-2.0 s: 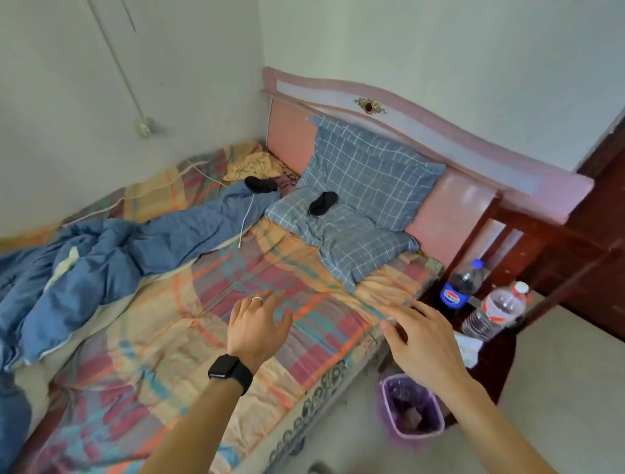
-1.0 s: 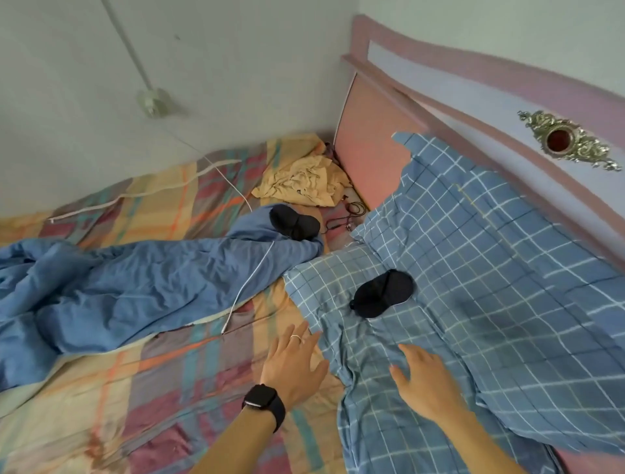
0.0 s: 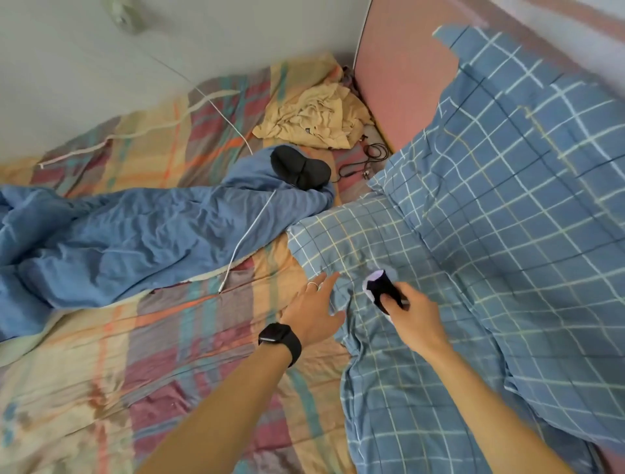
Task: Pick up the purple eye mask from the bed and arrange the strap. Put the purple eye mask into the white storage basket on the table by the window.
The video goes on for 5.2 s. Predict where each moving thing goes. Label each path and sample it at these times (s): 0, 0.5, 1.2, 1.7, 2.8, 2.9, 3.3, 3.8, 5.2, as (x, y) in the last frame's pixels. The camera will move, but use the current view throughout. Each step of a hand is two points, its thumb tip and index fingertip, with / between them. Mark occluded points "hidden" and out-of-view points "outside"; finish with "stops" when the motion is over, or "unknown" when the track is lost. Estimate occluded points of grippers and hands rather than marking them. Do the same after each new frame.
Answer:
purple eye mask with black backing: (383, 291) outside hidden hidden hidden hidden hidden hidden hidden
left hand: (343, 309)/(336, 269) outside unknown
right hand: (385, 294)/(382, 296) outside unknown

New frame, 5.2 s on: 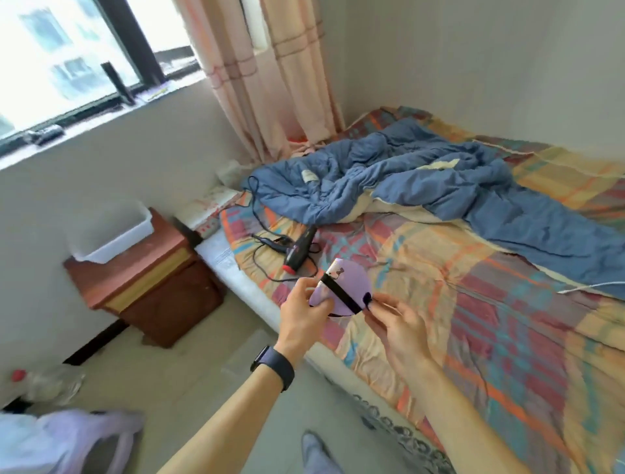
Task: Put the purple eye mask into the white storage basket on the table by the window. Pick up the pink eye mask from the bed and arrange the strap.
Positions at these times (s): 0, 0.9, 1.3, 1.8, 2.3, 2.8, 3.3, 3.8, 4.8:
purple eye mask with black backing: (342, 288) outside outside (2, 206) (50, 224) (71, 241) (48, 232) (48, 232) hidden
left hand: (328, 301)/(325, 291) outside outside outside (38, 254)/(36, 247) (59, 255)/(47, 247) (54, 253)/(48, 245) (52, 199)/(56, 187) (241, 255)/(276, 224)
right hand: (368, 306)/(369, 298) (54, 302)/(51, 295) (27, 232)/(24, 227) (41, 212)/(40, 209) (77, 229)/(86, 228) (92, 241)/(100, 239) (89, 235)/(90, 235) (73, 190)/(80, 187) (214, 407)/(252, 399)

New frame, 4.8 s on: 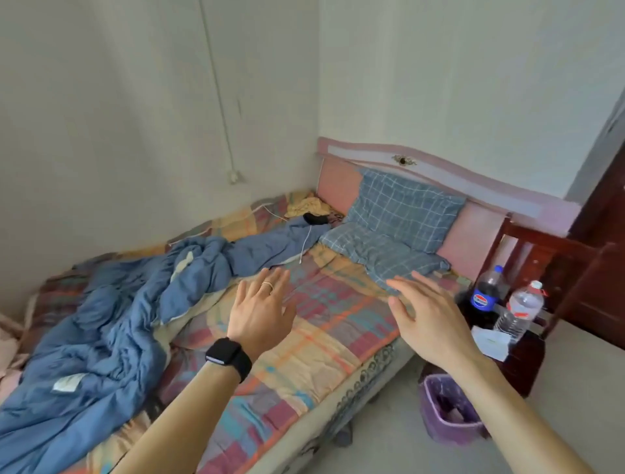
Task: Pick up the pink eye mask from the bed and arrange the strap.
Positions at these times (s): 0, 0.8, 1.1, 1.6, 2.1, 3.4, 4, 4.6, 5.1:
pink eye mask with black backing: (315, 219) (315, 219) (315, 219) (315, 219) (315, 219) (367, 216) (304, 225) (311, 228) (321, 235)
left hand: (293, 297)/(285, 268) (351, 201)/(345, 190) (341, 195)/(335, 186) (335, 216)/(329, 213) (337, 221)/(334, 221) (369, 209)/(363, 209) (306, 216)/(303, 218) (313, 214)/(312, 215) (320, 217)/(320, 220)
right hand: (394, 299)/(390, 283) (402, 198)/(399, 193) (385, 190)/(382, 187) (357, 217)/(355, 216) (346, 238)/(344, 233) (362, 202)/(363, 209) (350, 220)/(355, 219) (330, 205)/(325, 212) (328, 211)/(327, 211)

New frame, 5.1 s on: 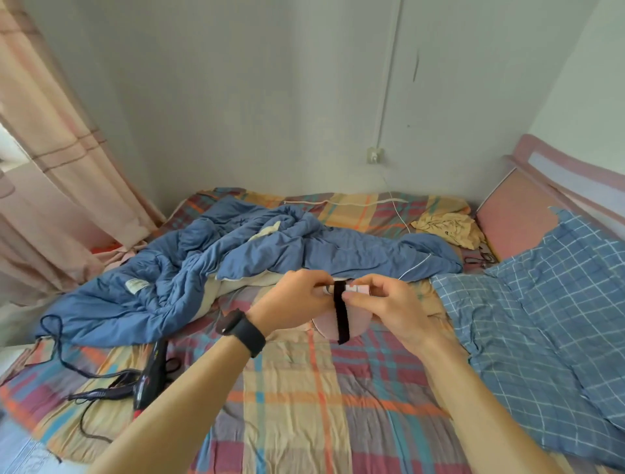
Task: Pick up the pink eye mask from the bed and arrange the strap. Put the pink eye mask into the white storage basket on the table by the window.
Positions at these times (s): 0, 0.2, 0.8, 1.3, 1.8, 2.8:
pink eye mask with black backing: (343, 311) (309, 299) outside outside outside outside
left hand: (331, 293)/(329, 297) (296, 293)/(297, 295) outside outside outside outside
right hand: (343, 295)/(346, 291) (319, 326)/(323, 309) outside outside outside outside

